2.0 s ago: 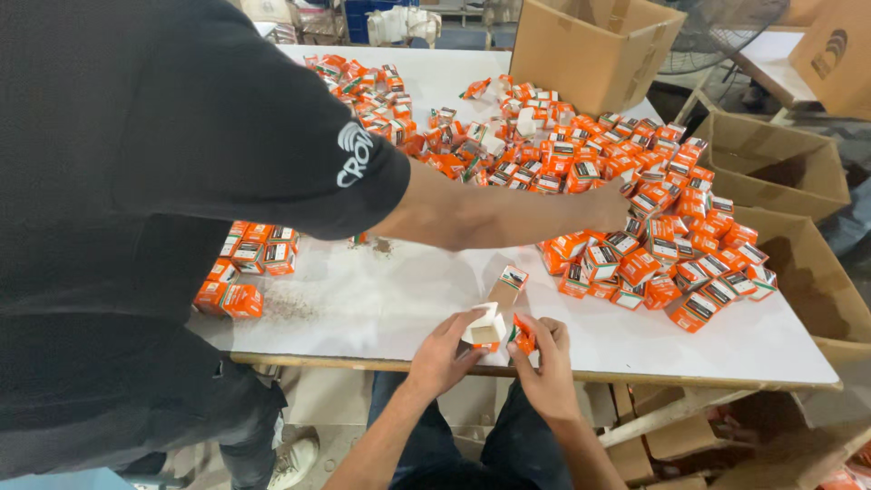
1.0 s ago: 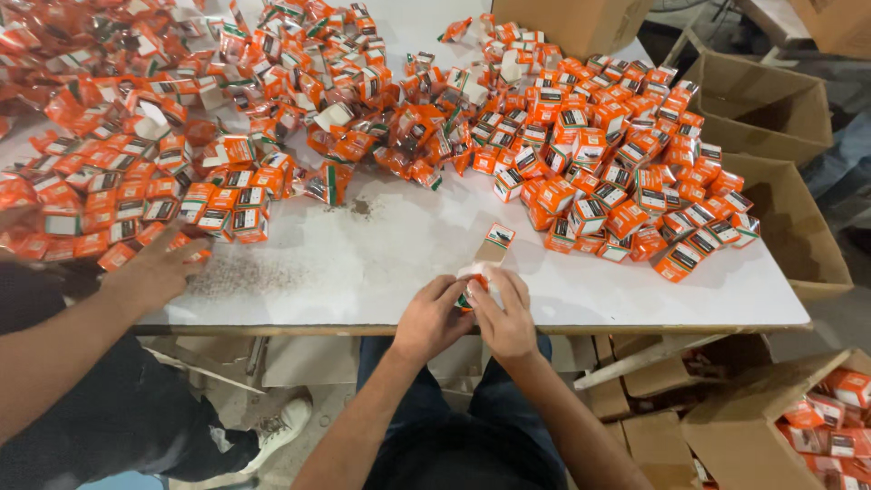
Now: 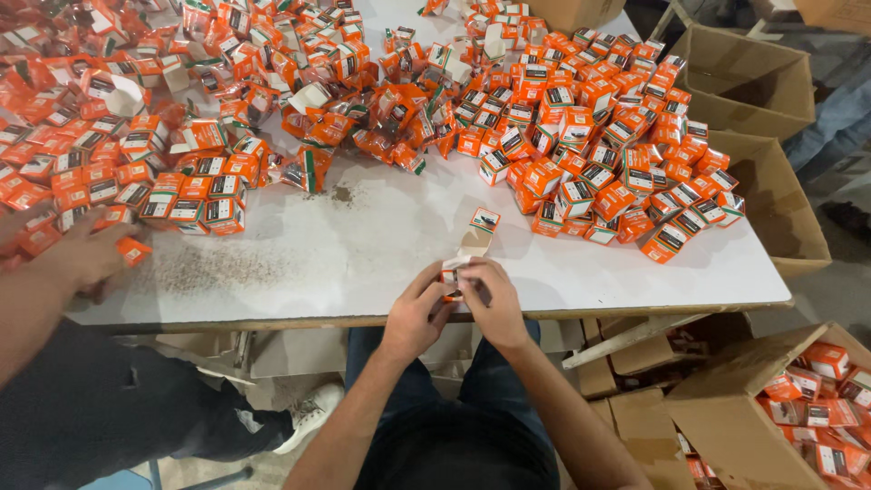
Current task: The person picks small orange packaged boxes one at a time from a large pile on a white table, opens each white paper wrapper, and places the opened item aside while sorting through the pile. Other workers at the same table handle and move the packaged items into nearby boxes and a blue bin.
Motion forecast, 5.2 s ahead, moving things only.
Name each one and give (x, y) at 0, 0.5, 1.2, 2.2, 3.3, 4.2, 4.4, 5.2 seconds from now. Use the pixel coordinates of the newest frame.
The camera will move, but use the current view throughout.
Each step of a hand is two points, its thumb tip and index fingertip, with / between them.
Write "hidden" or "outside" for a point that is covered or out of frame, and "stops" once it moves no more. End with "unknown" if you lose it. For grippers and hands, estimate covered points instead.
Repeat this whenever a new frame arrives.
small orange carton 1: (455, 279) (456, 286) (542, 237) (559, 241) stops
small orange carton 2: (479, 231) (479, 231) (479, 231) (489, 244) (480, 273) (461, 276) stops
orange plastic packet 2: hidden hidden hidden (507, 302) (497, 287) (500, 297) (481, 274) (461, 278)
left hand: (452, 306)/(450, 290) (447, 307)/(440, 280) (453, 287)/(445, 249) (479, 233)/(495, 220) (478, 295)/(470, 262) (467, 297)/(458, 258) (469, 300)/(462, 257) (467, 295)/(457, 265)
right hand: (463, 285)/(465, 268) (458, 292)/(456, 278) (540, 266)/(546, 242) (500, 291)/(496, 271) (481, 276)/(486, 262) (498, 313)/(513, 275) (486, 301)/(501, 268) (472, 277)/(469, 263)

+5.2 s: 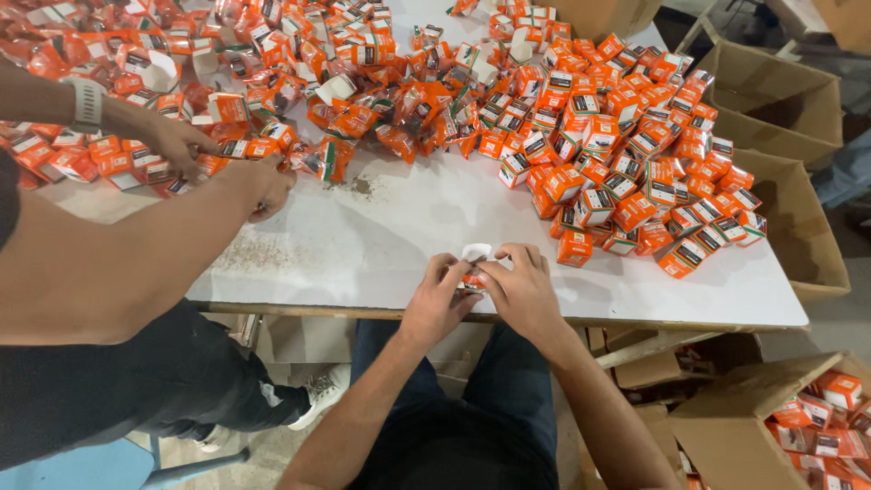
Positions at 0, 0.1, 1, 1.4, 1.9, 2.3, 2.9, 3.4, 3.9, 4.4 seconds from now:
small orange carton 2: (472, 274) (472, 273) (472, 270) (471, 271) (475, 279) (474, 283) (483, 286) (614, 267) (623, 261) (623, 261)
orange plastic packet 3: hidden hidden hidden hidden hidden hidden hidden (402, 133) (395, 216) (436, 241)
left hand: (477, 297)/(470, 266) (479, 296)/(470, 265) (464, 294)/(472, 272) (467, 291)/(460, 277) (464, 296)/(459, 277) (467, 300)/(461, 270) (469, 301)/(471, 285) (420, 170)/(422, 159) (335, 85)/(324, 75) (334, 70)/(326, 59)
right hand: (484, 279)/(482, 265) (483, 276)/(481, 263) (472, 292)/(483, 259) (479, 281)/(476, 264) (476, 296)/(476, 272) (473, 291)/(475, 277) (492, 307)/(489, 286) (584, 261)/(592, 242) (394, 225)/(387, 203) (432, 234)/(415, 217)

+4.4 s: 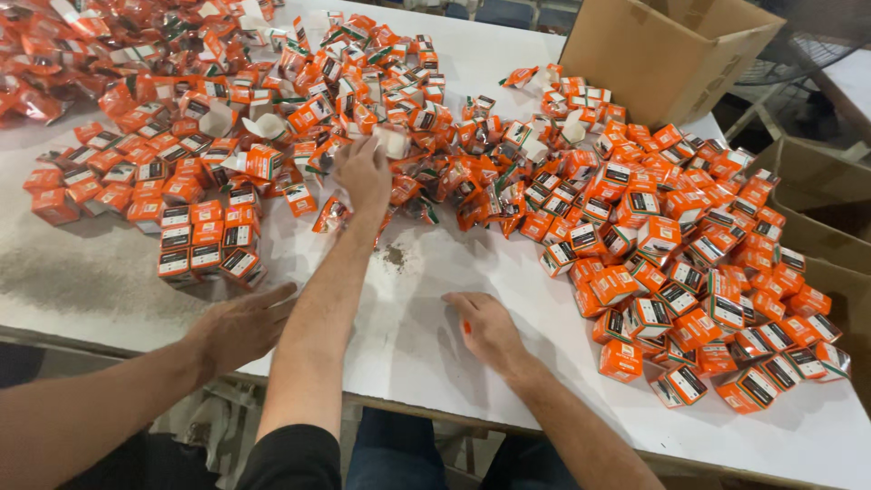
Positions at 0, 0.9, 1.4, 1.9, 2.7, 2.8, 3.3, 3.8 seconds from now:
small orange carton 3: (386, 144) (487, 352) (488, 359) (493, 360) (496, 362) (496, 361) (494, 359) (486, 359)
orange plastic packet 3: (467, 325) (521, 358) (508, 392) (500, 362) (499, 364) (494, 363) (494, 360) (487, 359)
left hand: (386, 141)/(380, 128) (463, 362)/(477, 352) (483, 379)/(482, 345) (485, 390)/(489, 340) (485, 394)/(487, 358) (485, 393)/(486, 355) (485, 391)/(489, 368) (479, 380)/(475, 353)
right hand: (463, 316)/(448, 296) (510, 349)/(509, 334) (496, 398)/(516, 350) (498, 384)/(489, 362) (493, 379)/(498, 366) (494, 376)/(497, 364) (498, 378)/(510, 351) (492, 373)/(489, 354)

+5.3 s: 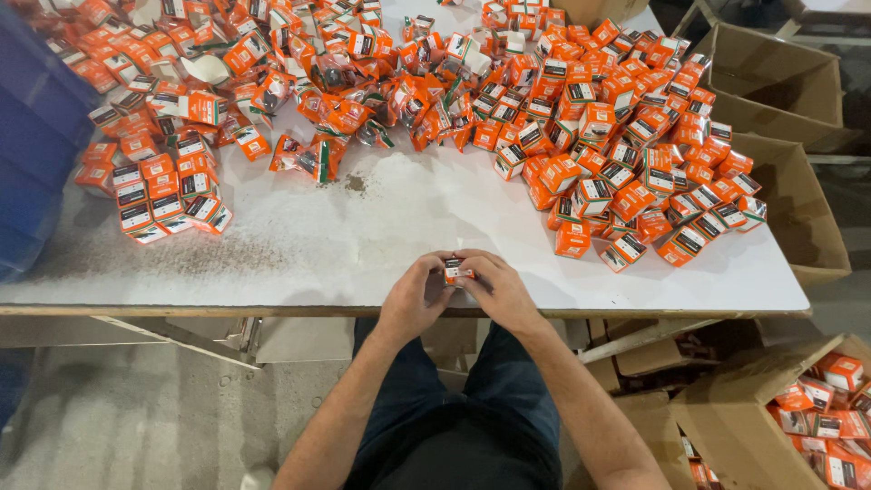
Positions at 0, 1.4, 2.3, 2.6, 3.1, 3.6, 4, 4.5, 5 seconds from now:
small orange carton 3: (455, 269) (542, 224) (616, 220) stops
small orange carton 4: (252, 143) (252, 143) (252, 143) (252, 143) (250, 139) (260, 177) (366, 189) (439, 254) (464, 267)
orange plastic packet 4: (291, 155) (291, 155) (291, 155) (291, 155) (291, 155) (324, 205) (449, 246) (630, 214) (497, 258)
orange plastic packet 5: (324, 158) (324, 158) (324, 158) (324, 158) (324, 158) (345, 170) (350, 176) stops
heap of small orange cartons: (623, 150) (632, 149) (659, 149) (642, 141) stops
left hand: (451, 290)/(439, 267) (514, 260)/(515, 179) (628, 253)/(608, 170) (520, 214)/(501, 148) (274, 140)/(254, 111) (281, 194)/(240, 163) (368, 211)/(361, 188) (441, 277)/(440, 251) (445, 282)/(469, 269)
right hand: (460, 282)/(462, 269) (547, 246)/(575, 195) (645, 231)/(669, 198) (669, 233)/(688, 186) (472, 191)/(468, 168) (314, 222)/(314, 203) (453, 253)/(440, 232) (668, 181)/(654, 176) (483, 249)/(488, 245)

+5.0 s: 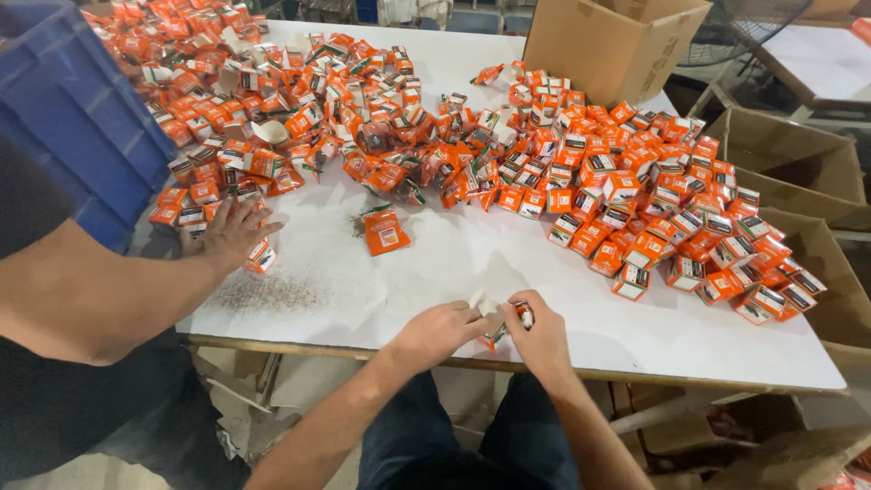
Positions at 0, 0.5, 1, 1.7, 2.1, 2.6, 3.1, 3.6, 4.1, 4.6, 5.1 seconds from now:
small orange carton 4: (486, 323) (489, 313) (489, 313) (491, 315) (495, 318) (500, 322) (495, 320) (500, 330) (499, 330) (579, 261) (579, 261)
orange plastic packet 4: (519, 316) (521, 310) (516, 327) (494, 319) (493, 325) (503, 320) hidden hidden hidden hidden hidden
orange plastic packet 5: (384, 231) (384, 231) (384, 231) (384, 231) (384, 231) (384, 231) (384, 231) (384, 231) (384, 231) (391, 229) (454, 285)
left hand: (466, 337)/(490, 325) (481, 338)/(477, 322) (488, 336)/(485, 299) (495, 344)/(490, 300) (491, 345)/(490, 316) (496, 344)/(496, 318) (489, 347)/(492, 327) (493, 347)/(487, 315) (491, 346)/(493, 335) (416, 245)/(409, 229) (282, 146)/(231, 129)
right hand: (505, 306)/(510, 303) (510, 306)/(509, 294) (507, 350)/(530, 309) (497, 319)/(495, 306) (498, 337)/(498, 313) (510, 330)/(511, 309) (504, 328)/(504, 312) (501, 340)/(499, 322) (507, 348)/(500, 329) (511, 273)/(518, 248) (438, 296)/(448, 274)

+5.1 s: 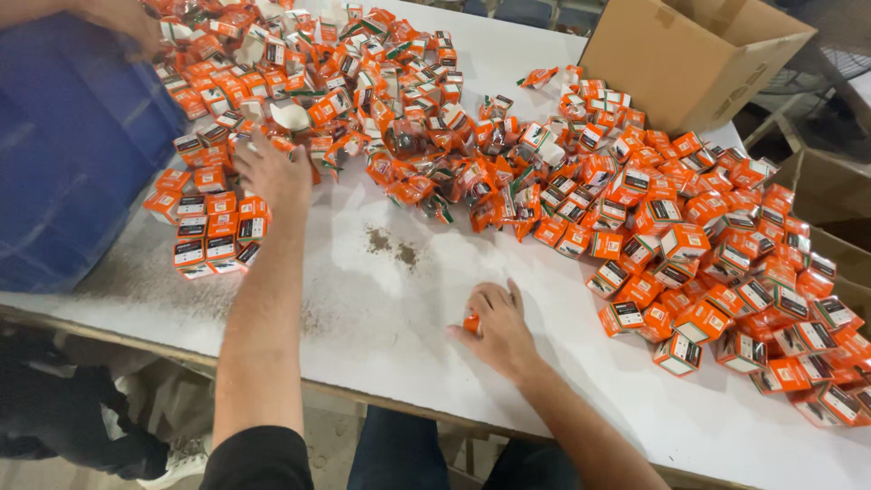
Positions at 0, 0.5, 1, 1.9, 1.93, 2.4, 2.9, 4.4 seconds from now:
small orange carton 5: (279, 147) (402, 200) (499, 354) (491, 367) (492, 368) (494, 365) (496, 373) (489, 362)
orange plastic packet 5: (474, 321) (485, 299) (538, 358) (525, 388) (520, 384) (498, 385) (498, 387) hidden
left hand: (303, 139)/(248, 114) (392, 214)/(404, 197) (474, 361)/(492, 352) (492, 394)/(491, 347) (491, 394)/(490, 346) (492, 392)/(493, 342) (489, 396)/(491, 366) (476, 382)/(482, 364)
right hand: (454, 331)/(470, 309) (484, 297)/(483, 293) (519, 340)/(530, 327) (524, 404)/(529, 379) (519, 403)/(519, 378) (504, 373)/(501, 350) (506, 397)/(511, 370) (490, 398)/(502, 361)

